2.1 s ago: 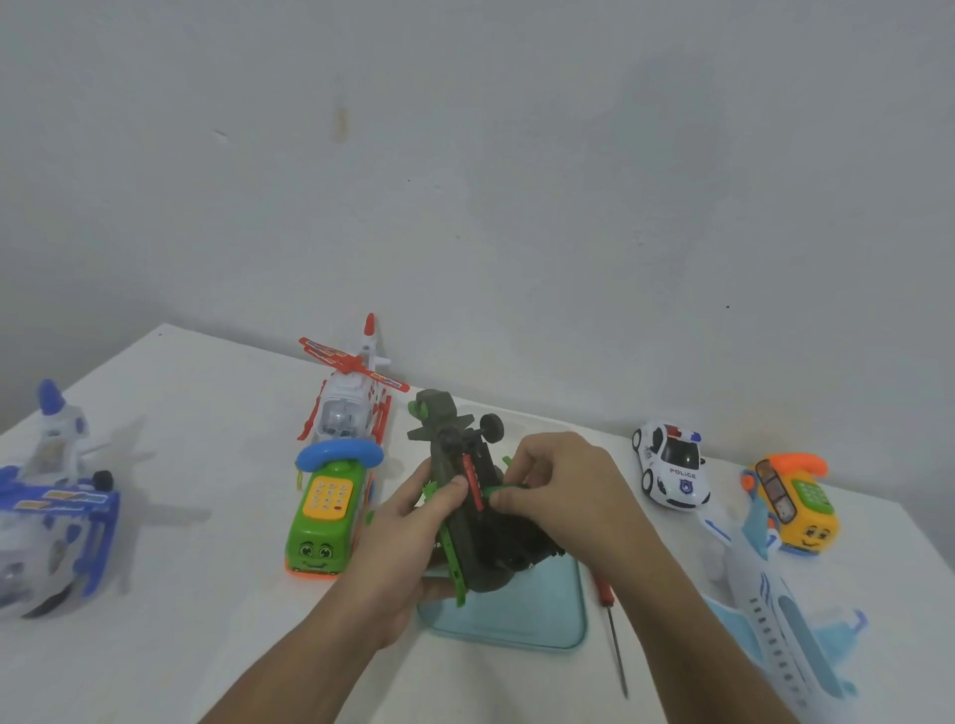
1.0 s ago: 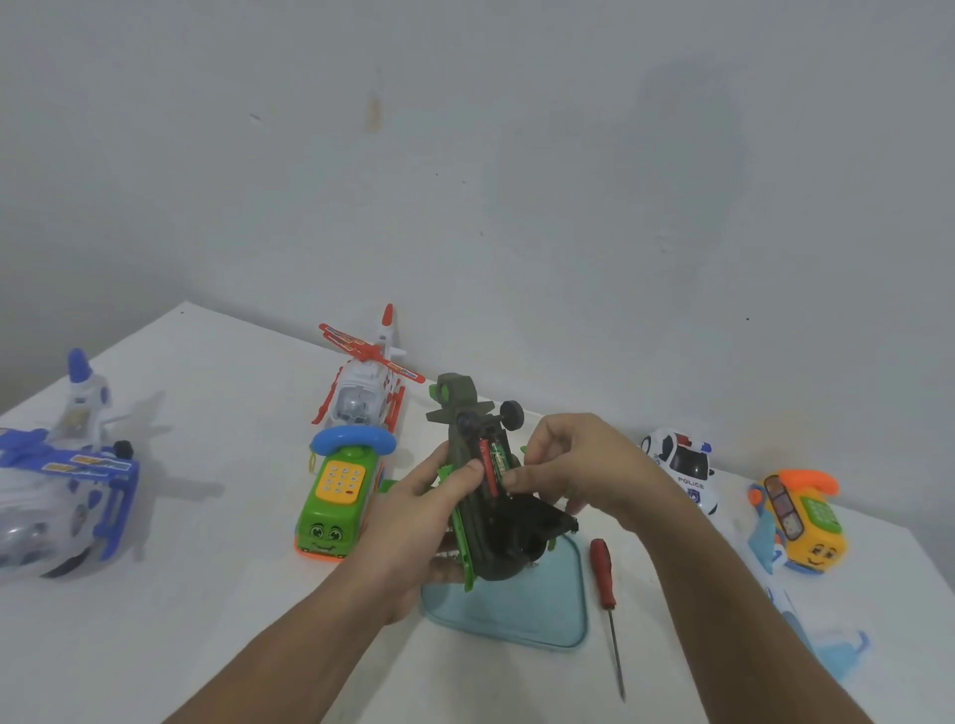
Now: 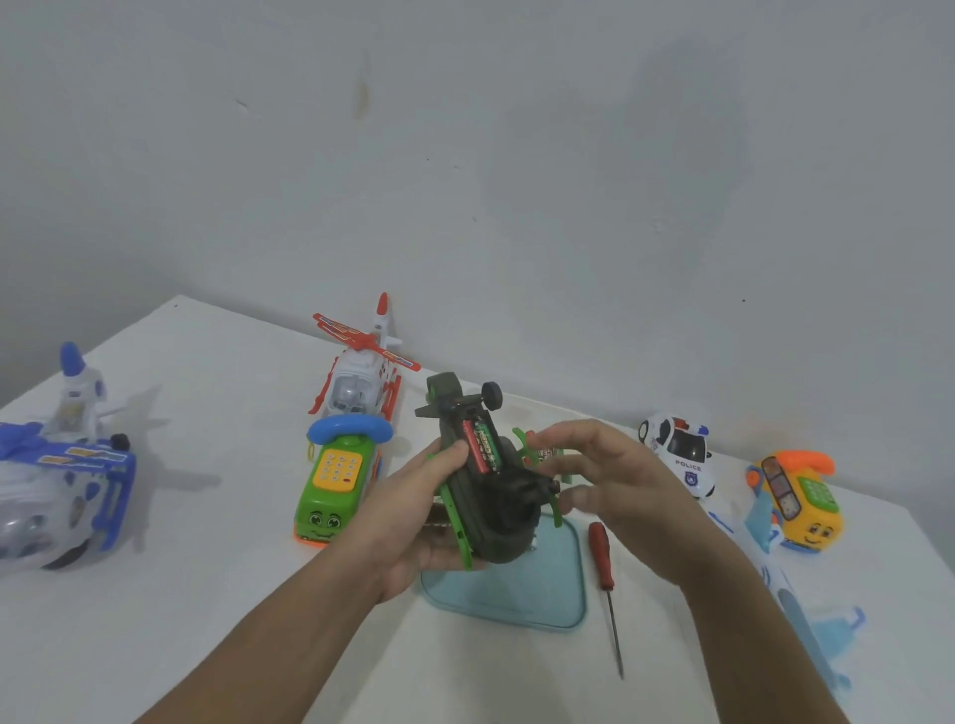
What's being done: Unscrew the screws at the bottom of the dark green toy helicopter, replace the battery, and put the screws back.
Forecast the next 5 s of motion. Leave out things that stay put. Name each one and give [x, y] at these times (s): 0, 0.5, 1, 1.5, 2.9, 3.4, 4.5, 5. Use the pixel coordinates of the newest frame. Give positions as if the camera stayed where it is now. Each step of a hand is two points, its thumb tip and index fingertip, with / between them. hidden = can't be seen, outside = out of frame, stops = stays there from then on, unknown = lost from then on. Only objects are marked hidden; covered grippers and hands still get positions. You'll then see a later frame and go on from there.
dark green toy helicopter: [483, 485] [514, 512] [528, 514] [531, 520] [514, 520] [518, 517] stops
red-handled screwdriver: [606, 584] [606, 584] [606, 584] [606, 584] [619, 409] [615, 407] [601, 401] [598, 402]
left hand: [468, 443]/[494, 448] [496, 461]/[517, 450] [520, 473]/[523, 444] [532, 480]/[532, 459] [517, 472]/[511, 462] [523, 470]/[510, 455] stops
right hand: [564, 500]/[534, 451] [530, 460]/[539, 438] [525, 456]/[535, 432] [531, 469]/[551, 434] [637, 396]/[670, 358] [625, 398]/[660, 360] [630, 371]/[625, 358] [624, 377]/[621, 363]

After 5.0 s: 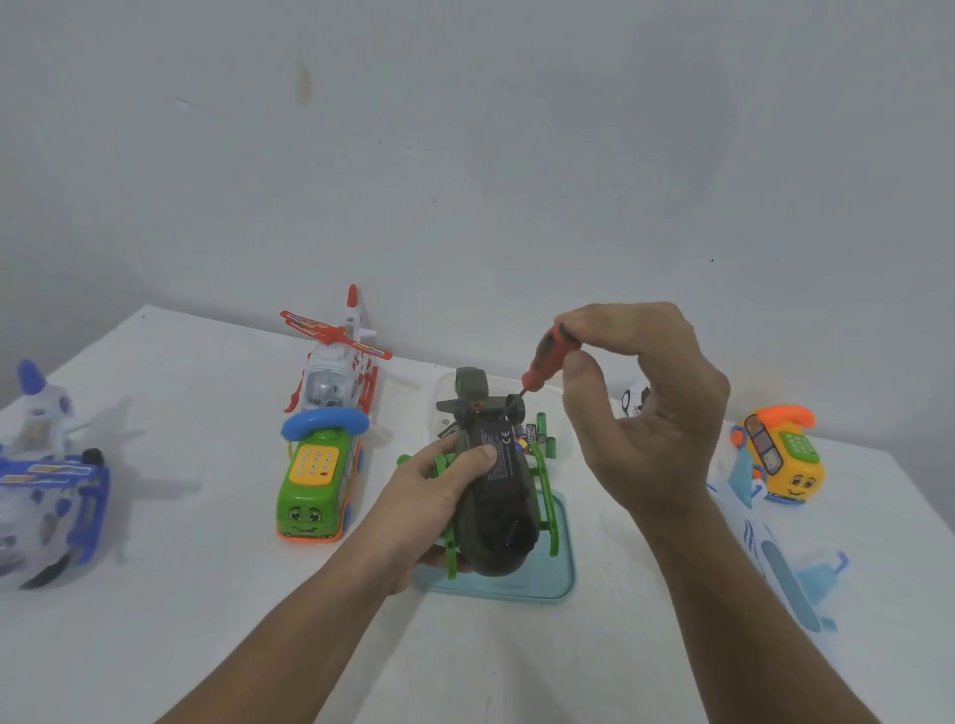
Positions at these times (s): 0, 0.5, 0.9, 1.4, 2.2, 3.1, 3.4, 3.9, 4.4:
dark green toy helicopter: [492, 490] [494, 487] [494, 487] [497, 485] [483, 483] [490, 469] [491, 435] [446, 348] [219, 271]
red-handled screwdriver: [542, 369] [539, 364] [537, 367] [559, 345] [598, 484] hidden hidden hidden [564, 497]
left hand: [493, 442]/[489, 437] [493, 438]/[491, 434] [495, 439]/[494, 435] [498, 438]/[495, 431] [489, 443]/[475, 430] [500, 430]/[495, 415] [454, 404]/[498, 378] [411, 406]/[420, 345] [136, 300]/[121, 246]
right hand: [573, 342]/[568, 328] [574, 330]/[567, 328] [549, 327]/[557, 322] [526, 347]/[594, 307] [606, 487]/[579, 440] [521, 486]/[503, 439] [514, 463]/[525, 409] [457, 391]/[453, 345] [242, 323]/[240, 284]

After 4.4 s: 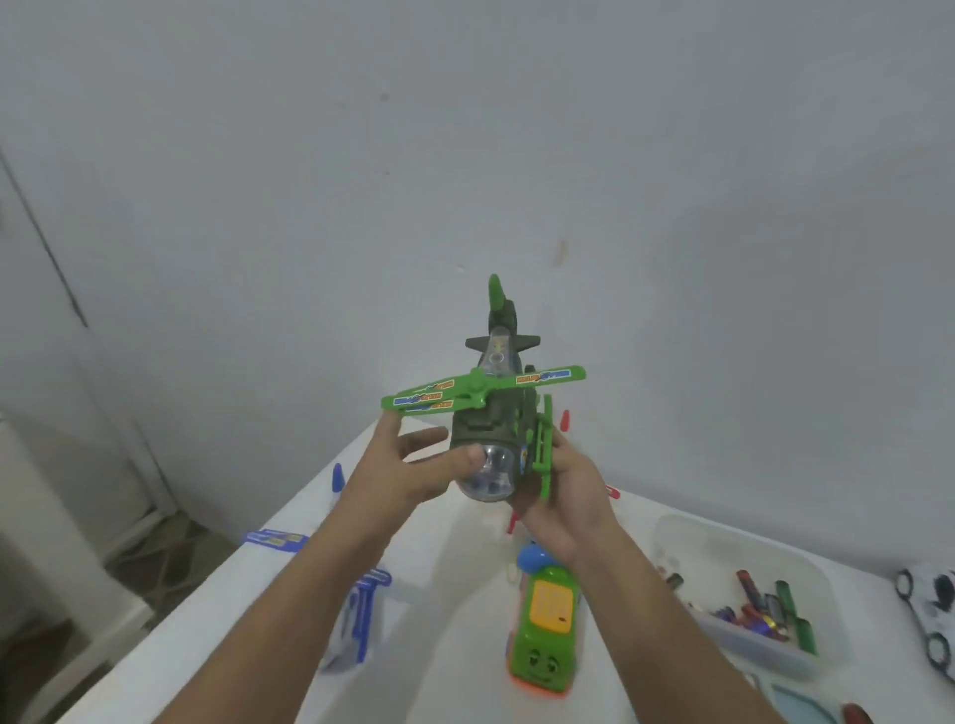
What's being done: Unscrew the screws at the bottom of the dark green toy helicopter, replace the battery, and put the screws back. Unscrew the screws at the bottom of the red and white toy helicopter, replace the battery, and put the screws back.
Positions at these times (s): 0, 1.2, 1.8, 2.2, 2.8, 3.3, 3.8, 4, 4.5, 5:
dark green toy helicopter: [498, 415] [419, 453] stops
red and white toy helicopter: [564, 481] [564, 481] [564, 481] [555, 498] [552, 496] [571, 446] [648, 469] [692, 494] [790, 550] [789, 574]
left hand: [478, 459]/[444, 398] [412, 456]/[409, 448] [394, 431]/[332, 356] [536, 466]/[519, 450] [566, 487]/[544, 486] [591, 454]/[576, 420] [638, 476]/[648, 480] [674, 505]/[691, 503] [797, 591]/[814, 597] [829, 562]/[810, 526]
right hand: [514, 463]/[502, 421] [424, 431]/[408, 440] [465, 420]/[465, 426] [604, 444]/[600, 443] [582, 490]/[565, 499] [605, 443]/[589, 429] [736, 452]/[732, 415] [767, 494]/[775, 457] [858, 579]/[886, 525] [823, 641]/[890, 603]

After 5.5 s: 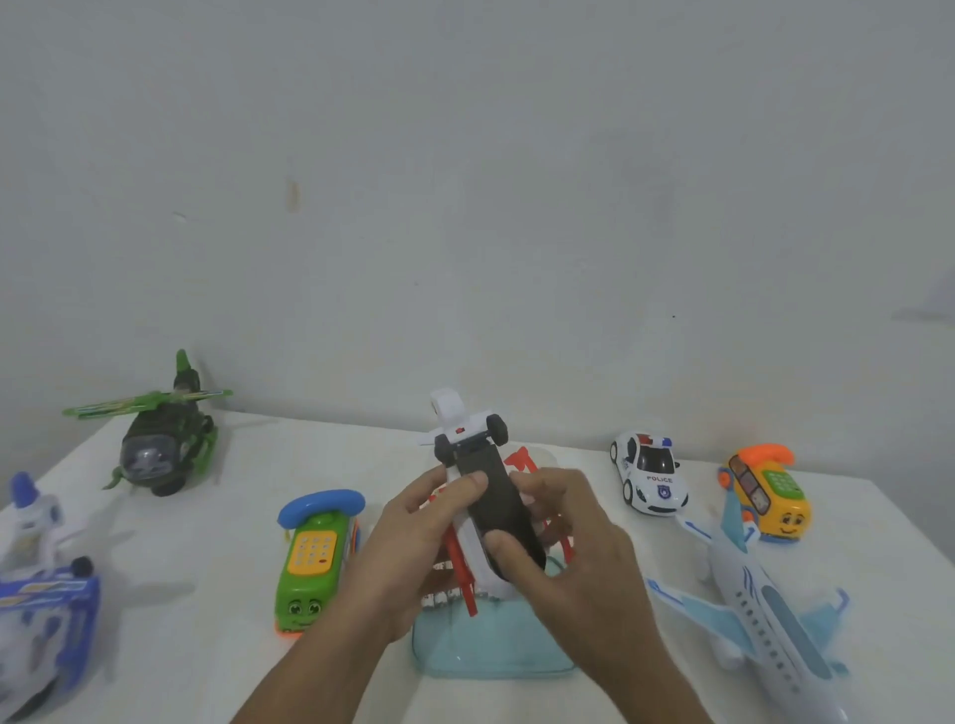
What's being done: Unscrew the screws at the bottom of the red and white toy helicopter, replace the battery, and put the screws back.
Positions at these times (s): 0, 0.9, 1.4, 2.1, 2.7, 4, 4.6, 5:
red and white toy helicopter: [486, 505] [471, 531] [482, 541] [484, 539] [490, 545] [497, 540] stops
red-handled screwdriver: hidden [608, 512] [548, 415] [535, 411] [518, 420] [529, 403] [543, 394] [523, 398]
left hand: [483, 481]/[490, 472] [462, 489]/[466, 486] [470, 498]/[476, 500] [474, 499]/[470, 491] [481, 508]/[471, 498] [483, 511]/[491, 505] stops
right hand: [492, 533]/[514, 491] [604, 494]/[597, 450] [532, 427]/[593, 368] [522, 413]/[558, 374] [543, 401]/[533, 368] [521, 394]/[530, 351] [518, 404]/[565, 353] [528, 390]/[553, 339]

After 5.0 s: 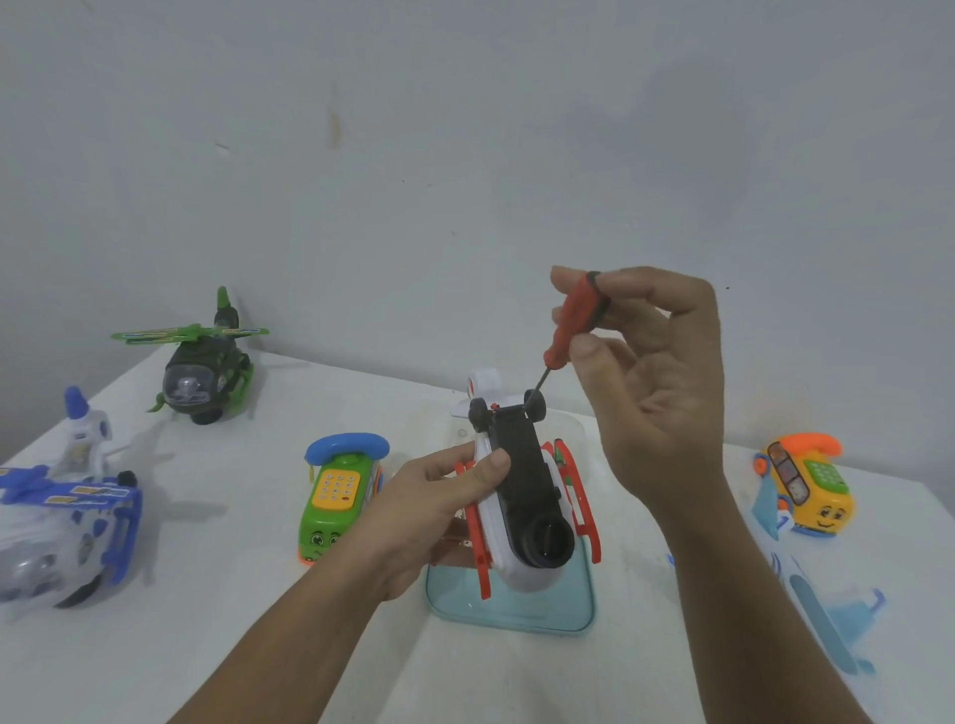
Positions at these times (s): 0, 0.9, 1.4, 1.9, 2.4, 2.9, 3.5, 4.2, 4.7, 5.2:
red-handled screwdriver: [563, 343] [607, 333] [599, 348] [579, 342] [567, 319] [622, 340] [648, 390] [601, 387] [593, 346] [594, 376]
gold and black battery: hidden hidden hidden hidden hidden [496, 459] [495, 456] [505, 469] stops
green battery: hidden hidden hidden hidden hidden [510, 443] [513, 451] [522, 464] [523, 479] [521, 469]
left hand: [507, 456]/[510, 457] [500, 450]/[509, 451] [503, 445]/[508, 443] [501, 451]/[497, 429] [502, 458]/[491, 444] [494, 445]/[513, 463] [492, 453]/[512, 468] [498, 460]/[499, 442] [502, 470]/[503, 450] [499, 465]/[507, 446]
right hand: [567, 338]/[603, 279] [561, 363]/[633, 272] [541, 381]/[626, 309] [540, 368]/[598, 318] [531, 358]/[556, 263] [571, 388]/[634, 287] [601, 425]/[670, 313] [529, 415]/[627, 328] [539, 396]/[596, 253] [557, 393]/[532, 331]

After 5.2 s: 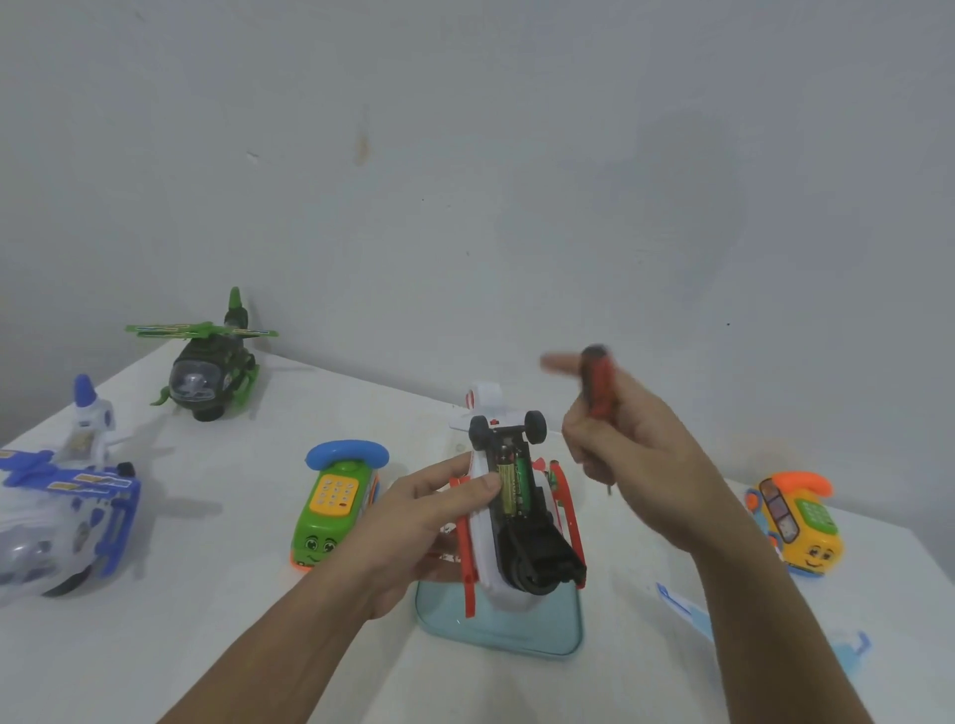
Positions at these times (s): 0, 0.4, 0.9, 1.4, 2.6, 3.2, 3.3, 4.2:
red and white toy helicopter: [513, 508] [502, 506] [453, 482] [464, 492] [503, 513] [497, 495] [497, 496] [515, 535]
red-handled screwdriver: [600, 400] [548, 454] [615, 465] [549, 525] [612, 472] [647, 491] [649, 480] [642, 448]
gold and black battery: [507, 488] [502, 491] [573, 490] hidden hidden hidden hidden hidden
green battery: [522, 487] [495, 471] [461, 453] [473, 469] [511, 486] [505, 461] [507, 463] [534, 517]
left hand: [501, 481]/[509, 463] [492, 476]/[497, 463] [443, 455]/[458, 450] [454, 465]/[460, 451] [489, 489]/[492, 473] [484, 468]/[501, 475] [484, 469]/[500, 474] [504, 494]/[495, 479]
right hand: [563, 414]/[544, 353] [512, 464]/[501, 455] [583, 463]/[580, 460] [538, 528]/[532, 508] [559, 497]/[565, 492] [574, 487]/[607, 483] [589, 481]/[607, 468] [605, 464]/[604, 442]

